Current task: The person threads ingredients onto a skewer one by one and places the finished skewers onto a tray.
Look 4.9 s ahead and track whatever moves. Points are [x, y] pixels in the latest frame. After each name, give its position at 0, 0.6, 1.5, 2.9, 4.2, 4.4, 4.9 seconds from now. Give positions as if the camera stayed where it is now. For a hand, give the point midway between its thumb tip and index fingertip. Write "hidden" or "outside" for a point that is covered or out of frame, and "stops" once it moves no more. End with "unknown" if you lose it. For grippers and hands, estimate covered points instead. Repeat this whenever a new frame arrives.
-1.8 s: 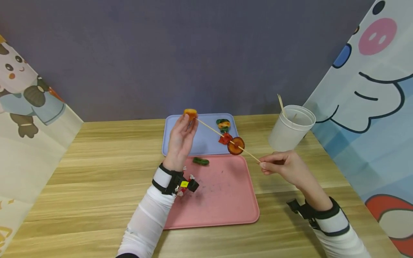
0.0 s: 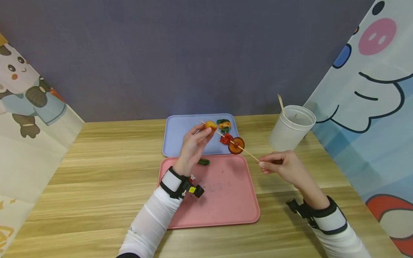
wooden skewer with mushroom and red piece: [235, 145] [235, 145] [235, 145] [251, 148] [259, 147] stops
orange food chunk: [211, 125] [214, 127] [220, 134] [237, 138] [244, 136] stops
left hand: [209, 127] [211, 130] [217, 135] [203, 160] stops
right hand: [263, 163] [263, 163] [263, 164] [279, 167] [286, 167] stops

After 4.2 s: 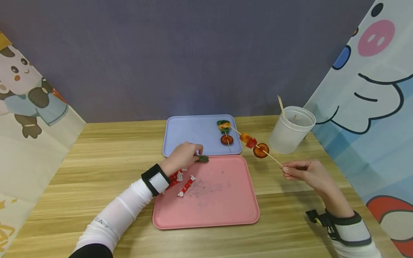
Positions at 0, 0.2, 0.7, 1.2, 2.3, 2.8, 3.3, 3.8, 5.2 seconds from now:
wooden skewer with mushroom and red piece: [259, 148] [259, 148] [259, 148] [259, 148] [251, 150] [243, 150] [236, 148] stops
orange food chunk: [245, 137] [245, 137] [245, 138] [245, 137] [237, 139] [228, 139] [220, 138] stops
green vegetable piece: [203, 158] [203, 158] [204, 158] [203, 156] [201, 139] [194, 129] [193, 123] [195, 123] [200, 126]
left hand: [201, 157] [202, 157] [201, 158] [201, 157] [199, 138] [192, 130] [189, 124] [191, 124] [198, 129]
right hand: [286, 168] [286, 168] [287, 167] [287, 168] [281, 169] [272, 168] [266, 166] [263, 163] [262, 164]

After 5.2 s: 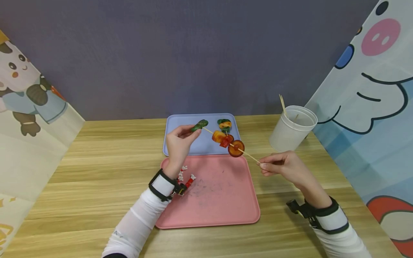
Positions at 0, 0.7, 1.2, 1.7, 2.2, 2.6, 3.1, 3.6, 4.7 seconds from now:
wooden skewer with mushroom and red piece: [234, 147] [232, 147] [233, 146] [231, 147] [231, 147] [231, 147] [230, 148] [228, 151] [216, 142]
orange food chunk: [218, 137] [217, 136] [218, 135] [217, 136] [217, 136] [217, 136] [216, 136] [215, 136] [212, 128]
green vegetable piece: [201, 125] [199, 123] [198, 122] [197, 123] [198, 122] [202, 124] [208, 130] [209, 130] [209, 125]
left hand: [198, 128] [198, 129] [197, 127] [197, 128] [197, 126] [200, 128] [206, 133] [208, 132] [164, 133]
right hand: [263, 164] [261, 164] [260, 164] [258, 164] [256, 166] [255, 166] [253, 167] [247, 174] [222, 156]

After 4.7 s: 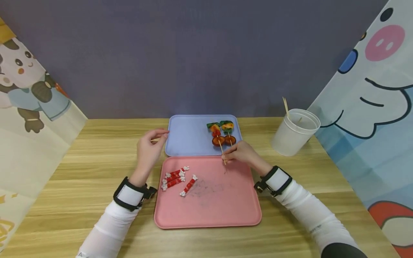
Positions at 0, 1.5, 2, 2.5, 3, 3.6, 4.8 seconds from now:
left hand: [167, 133] [154, 138] [159, 135] [175, 133] [187, 134] [187, 138] [209, 131]
right hand: [224, 156] [218, 156] [242, 131] [298, 124] [308, 116] [307, 118] [344, 125]

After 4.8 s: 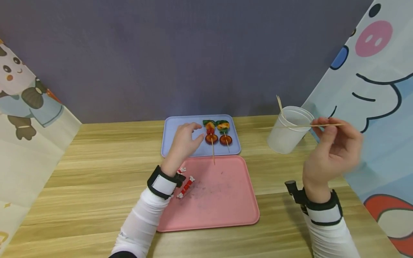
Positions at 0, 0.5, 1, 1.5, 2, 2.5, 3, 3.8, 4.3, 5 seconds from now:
bare wooden skewer: [300, 126] [261, 134] [244, 142] [221, 131] [216, 131] [218, 131] [233, 138] [245, 138] [244, 138] [229, 142]
red and white wrapped candy: [174, 174] [174, 174] [174, 174] [174, 174] [174, 174] [174, 174] [174, 174] [175, 173] [175, 170] [177, 143]
left hand: [205, 132] [233, 142] [237, 151] [229, 139] [224, 134] [224, 136] [187, 154] [172, 173] [172, 174] [174, 146]
right hand: [336, 122] [277, 127] [263, 131] [255, 141] [244, 158] [249, 159] [262, 161] [274, 161] [273, 161] [261, 163]

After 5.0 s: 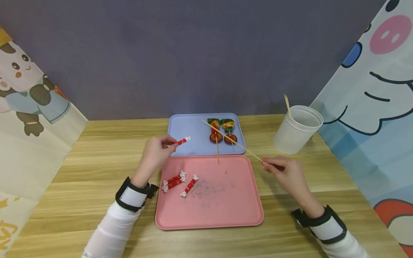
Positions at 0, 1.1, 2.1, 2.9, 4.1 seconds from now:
bare wooden skewer: [234, 142] [225, 149] stops
red and white wrapped candy: [181, 142] [189, 127] [189, 127] [190, 127] [193, 130]
left hand: [178, 145] [185, 130] [187, 130] [187, 130] [191, 134]
right hand: [266, 164] [262, 170] stops

